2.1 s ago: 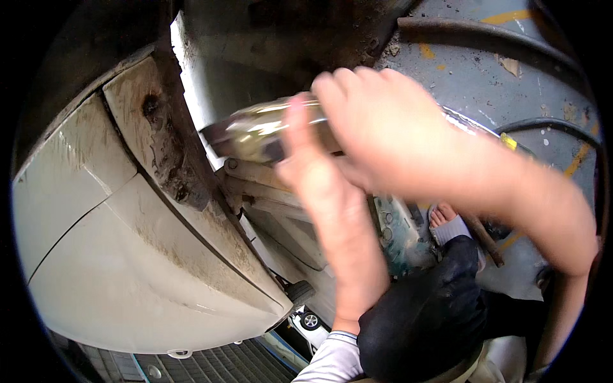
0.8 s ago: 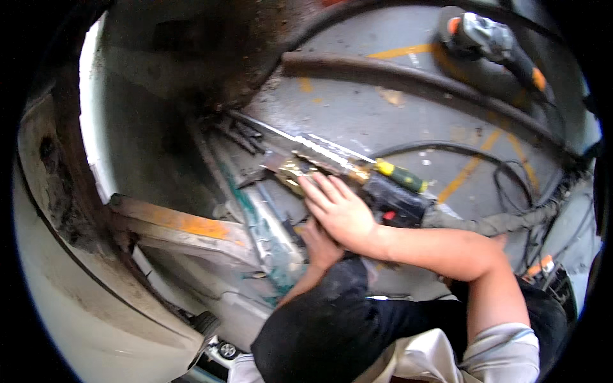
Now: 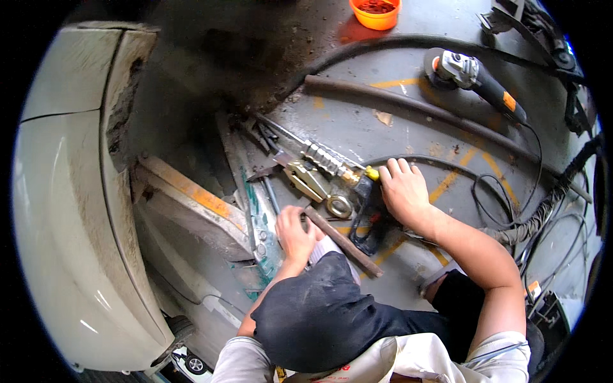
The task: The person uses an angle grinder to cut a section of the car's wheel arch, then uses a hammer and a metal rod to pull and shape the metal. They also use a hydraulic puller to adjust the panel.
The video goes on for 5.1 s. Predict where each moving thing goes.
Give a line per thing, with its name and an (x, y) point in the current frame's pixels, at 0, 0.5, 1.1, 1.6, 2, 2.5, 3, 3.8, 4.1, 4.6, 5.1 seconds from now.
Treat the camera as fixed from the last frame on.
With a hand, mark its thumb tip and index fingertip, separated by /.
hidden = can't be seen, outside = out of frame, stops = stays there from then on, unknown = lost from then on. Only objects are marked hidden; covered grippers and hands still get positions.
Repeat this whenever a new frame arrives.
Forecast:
steel-shafted hammer with black grip: (272, 196) (253, 188) (198, 122) (143, 147) (187, 129) (153, 136) (173, 130) (195, 139) (164, 150) (227, 135) (173, 146)
left hand: (306, 220)/(296, 209) (264, 194)/(258, 199) (211, 217)/(203, 214) (216, 216)/(208, 214) (216, 217)/(209, 214) (216, 217)/(209, 212) (215, 215)/(208, 211) (216, 216)/(208, 212) (216, 216)/(208, 212) (212, 224)/(204, 221) (215, 219)/(207, 215)
right hand: (386, 189)/(387, 177) (288, 237)/(290, 211) (189, 154)/(184, 178) (140, 171)/(141, 203) (161, 153)/(156, 177) (155, 156)/(156, 182) (165, 158)/(167, 181) (165, 165)/(162, 190) (154, 171)/(150, 201) (186, 162)/(177, 182) (139, 180)/(144, 209)

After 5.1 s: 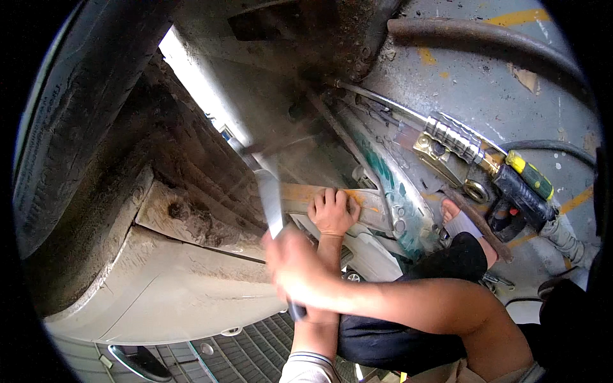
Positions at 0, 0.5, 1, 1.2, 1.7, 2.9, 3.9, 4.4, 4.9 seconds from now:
steel-shafted hammer with black grip: (271, 199) (262, 210) (287, 188) (268, 213) (275, 223) (282, 249) (362, 191) (369, 199) (333, 225)
left hand: (351, 202)/(341, 201) (351, 200)/(341, 198) (351, 200)/(341, 198) (350, 197)/(341, 197) (349, 196)/(340, 196) (350, 200)/(340, 200) (287, 207)/(264, 207) (344, 220)/(322, 216) (387, 200)/(377, 188)
right hand: (256, 254)/(271, 274) (271, 248)/(284, 264) (273, 231)/(280, 249) (272, 242)/(281, 259) (271, 248)/(280, 264) (286, 277)/(297, 286) (369, 199)/(377, 189) (381, 200)/(372, 192) (344, 226)/(336, 208)

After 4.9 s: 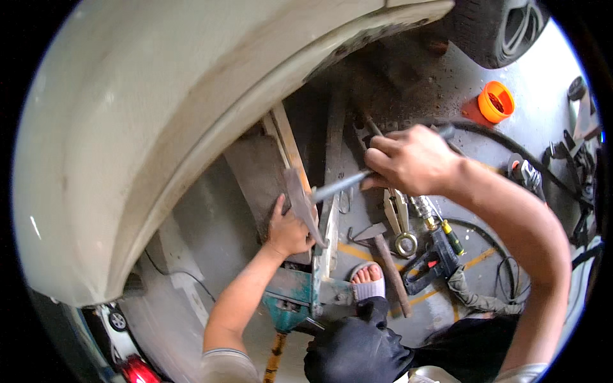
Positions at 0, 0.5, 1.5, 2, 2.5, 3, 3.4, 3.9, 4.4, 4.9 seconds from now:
steel-shafted hammer with black grip: (339, 186) (405, 173) hidden (388, 239) (246, 194) (265, 198) (251, 181) (274, 209) (267, 171) (316, 210)
left hand: (313, 226)/(315, 209) (278, 230)/(292, 205) (310, 199)/(301, 193) (309, 197)/(303, 193) (307, 204)/(307, 195) (307, 205)/(304, 198) (307, 204)/(305, 197) (304, 204)/(303, 196) stops
right hand: (370, 187)/(385, 165) (415, 195)/(416, 200) unknown

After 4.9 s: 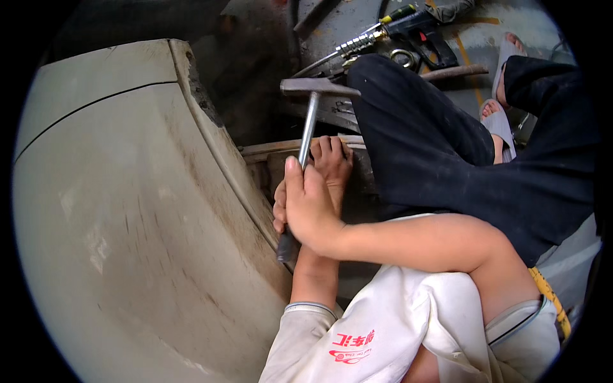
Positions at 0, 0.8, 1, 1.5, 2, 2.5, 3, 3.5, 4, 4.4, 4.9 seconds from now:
steel-shafted hammer with black grip: (308, 131) (269, 141) (287, 130) (282, 174) (289, 128) (263, 167) (279, 138) (260, 138) (261, 129) (249, 129) (257, 126)
right hand: (277, 172)/(279, 198) (269, 164)/(276, 185) (275, 164)/(280, 187) (270, 194)/(279, 214) (272, 166)/(273, 194) (259, 192)/(270, 210) (261, 179)/(270, 199) (261, 163)/(271, 180) (255, 159)/(263, 177) (248, 156)/(263, 173) (249, 160)/(260, 179)

